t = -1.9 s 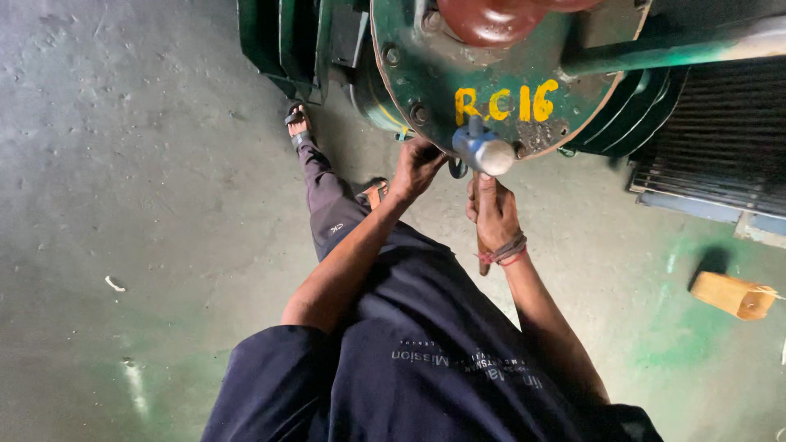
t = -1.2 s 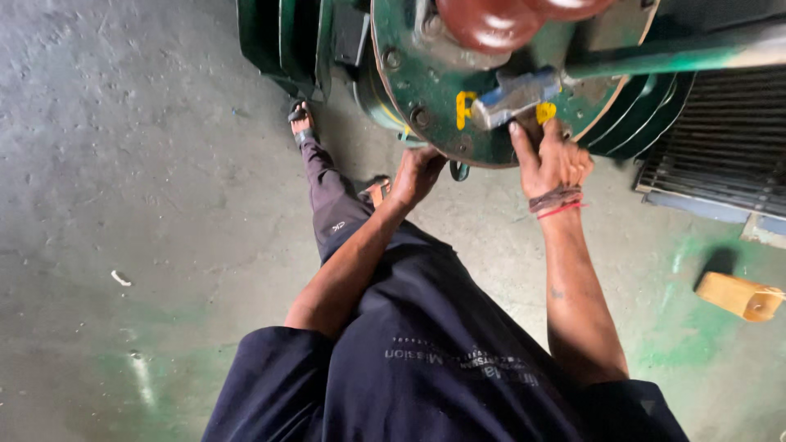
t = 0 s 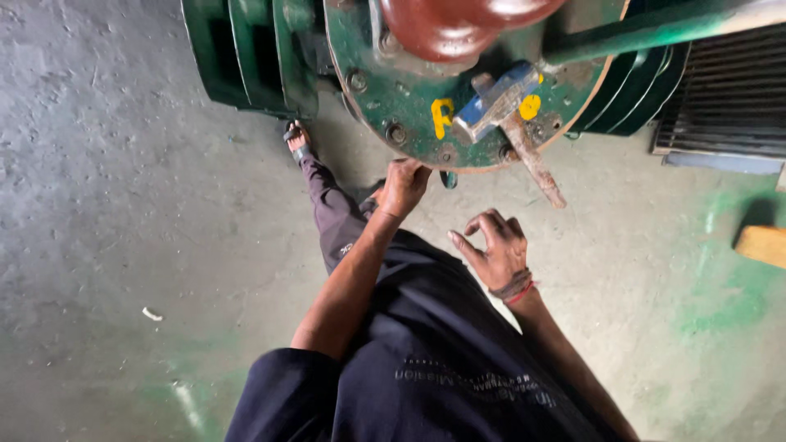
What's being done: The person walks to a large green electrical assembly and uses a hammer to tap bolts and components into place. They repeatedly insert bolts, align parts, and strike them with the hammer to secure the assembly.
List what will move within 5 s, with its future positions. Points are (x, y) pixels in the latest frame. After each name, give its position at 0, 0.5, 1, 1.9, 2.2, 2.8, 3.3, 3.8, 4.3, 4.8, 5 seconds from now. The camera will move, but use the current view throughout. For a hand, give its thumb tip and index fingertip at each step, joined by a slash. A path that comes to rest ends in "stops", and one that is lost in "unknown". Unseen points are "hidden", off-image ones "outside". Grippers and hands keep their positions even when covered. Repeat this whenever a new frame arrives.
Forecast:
left hand: (428, 162)/(433, 159) (413, 162)/(411, 181) (419, 148)/(417, 171) (483, 120)/(474, 139) (497, 109)/(503, 113) (519, 120)/(507, 131) (539, 108)/(528, 121) (543, 113)/(530, 126) (510, 106)/(509, 119) (476, 112)/(474, 128) (466, 123)/(465, 135)
right hand: (454, 232)/(472, 230) (448, 231)/(466, 227) (461, 226)/(479, 226) (508, 221)/(525, 229) (516, 222)/(533, 232) (512, 226)/(527, 236) (517, 223)/(530, 233) (520, 228)/(533, 239) (516, 221)/(531, 231) (500, 216)/(519, 220) (493, 214)/(513, 218)

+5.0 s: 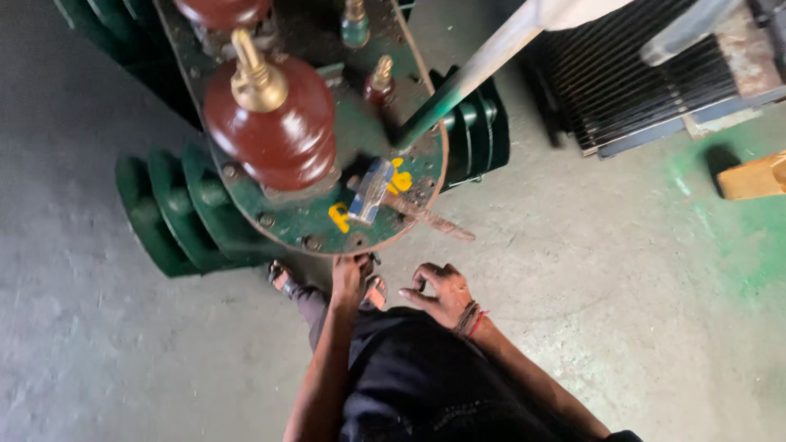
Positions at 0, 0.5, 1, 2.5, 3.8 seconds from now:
blue-headed hammer with wooden handle: (392, 200) (392, 200) (392, 200) (392, 200) (392, 224)
small steel bolt: hidden hidden (347, 286) (388, 277) (347, 255)
left hand: (356, 243)/(361, 251) (345, 254)/(355, 262) (342, 280)/(354, 286) (379, 292)/(381, 279) (353, 257)/(344, 248)
right hand: (404, 290)/(421, 283) (400, 295)/(414, 287) (397, 302)/(407, 290) (392, 282)/(394, 269) (408, 254)/(418, 252)

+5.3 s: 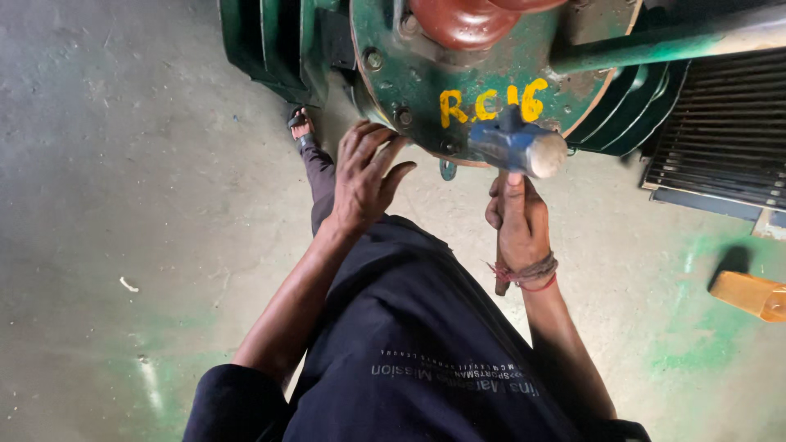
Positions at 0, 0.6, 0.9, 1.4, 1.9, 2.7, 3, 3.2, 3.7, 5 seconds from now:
blue-headed hammer with wooden handle: (515, 172) (551, 203) (639, 231) (476, 232) (434, 154) (402, 140) (332, 177) (292, 204) (405, 307) (490, 236)
left hand: (413, 166)/(406, 136) (381, 162)/(380, 153) (352, 168)/(352, 159) outside (388, 109)/(392, 105) (357, 135)/(372, 131) (368, 139)/(391, 131) (369, 149)/(389, 138) (353, 107)/(367, 102) (334, 10)/(313, 20)
right hand: (513, 169)/(486, 185) (561, 205)/(530, 215) (625, 227)/(589, 239) (471, 233)/(441, 248) (443, 173)/(392, 179) (386, 149)/(346, 149) (315, 168)/(309, 204) (274, 200)/(274, 228) (376, 292)/(378, 305) outside

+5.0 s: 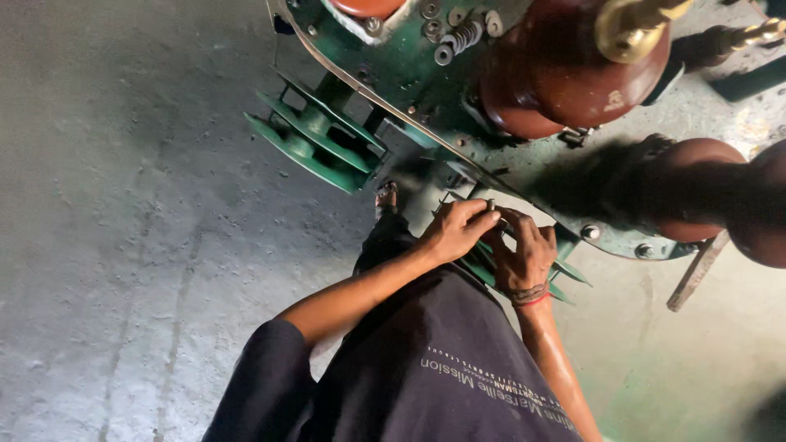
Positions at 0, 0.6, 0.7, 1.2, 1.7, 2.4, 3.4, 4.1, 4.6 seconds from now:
blue-headed hammer with wooden handle: (710, 252) (710, 252) (710, 252) (710, 252) (710, 252) (710, 252) (608, 291) (435, 181) (402, 164)
small steel bolt: (500, 220) (501, 225) (501, 226) (520, 220) hidden hidden hidden hidden hidden
left hand: (495, 214)/(490, 222) (444, 59)/(438, 43) (448, 57)/(440, 45) (513, 212)/(519, 204) (515, 193)/(523, 182) (565, 153)/(576, 138) (361, 136)/(365, 133) (405, 160)/(416, 155) (418, 165)/(429, 158)
right hand: (484, 230)/(498, 208) (498, 227)/(500, 224) (505, 239)/(508, 236) (521, 227)/(524, 229) (526, 192)/(543, 195) (565, 216)/(612, 211) (594, 307)/(587, 317) (484, 203)/(463, 232) (446, 189)/(428, 219)

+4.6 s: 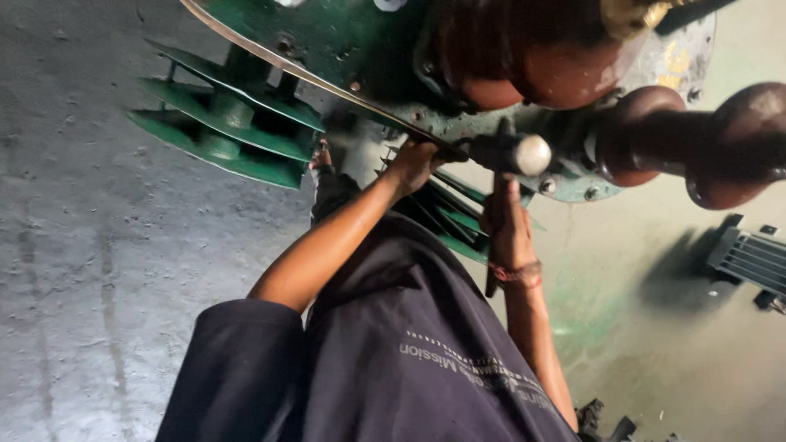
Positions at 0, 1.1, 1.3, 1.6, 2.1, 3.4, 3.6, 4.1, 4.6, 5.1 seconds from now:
blue-headed hammer with wooden handle: (505, 176) (496, 166) (487, 160) (515, 151) (503, 150) (511, 144) stops
left hand: (447, 147)/(456, 137) (444, 142)/(447, 140) (448, 140)/(449, 144) (437, 136)/(443, 148) (423, 137)/(428, 148) (436, 126)/(444, 137) (444, 136)/(442, 145) (457, 128)/(466, 136) (463, 117)/(466, 130) (442, 136)/(451, 140)
right hand: (516, 181)/(494, 212) (511, 165)/(491, 194) (511, 167)/(492, 194) (501, 175)/(523, 179) (486, 172)/(523, 163) (511, 175)/(541, 173) (488, 169)/(517, 165) outside outside (434, 180)/(445, 177)

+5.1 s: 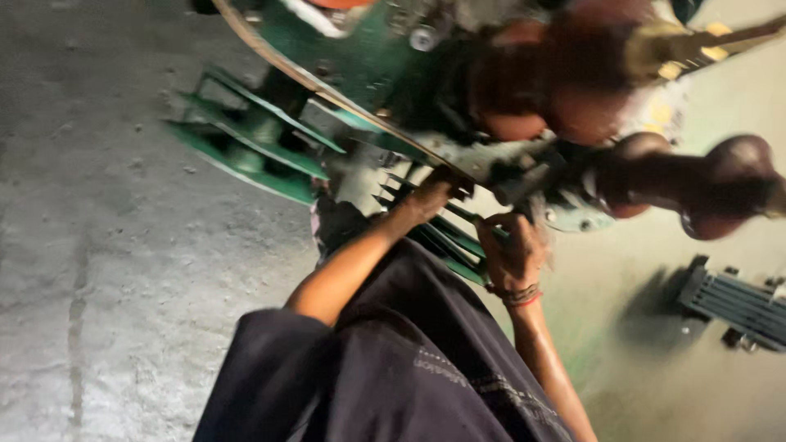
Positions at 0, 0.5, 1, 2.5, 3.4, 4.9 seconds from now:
blue-headed hammer with wooden handle: (531, 200) (531, 200) (531, 200) (531, 200) (531, 200) (561, 188)
left hand: (466, 182)/(475, 186) (459, 169)/(467, 177) (464, 175)/(472, 180) (464, 167)/(474, 172) (441, 165)/(448, 163) (537, 169)/(548, 162)
right hand: (476, 226)/(487, 224) (470, 243)/(480, 242) (476, 243)/(486, 241) (474, 236)/(484, 236) (484, 228)/(491, 226) (567, 225)/(586, 216)

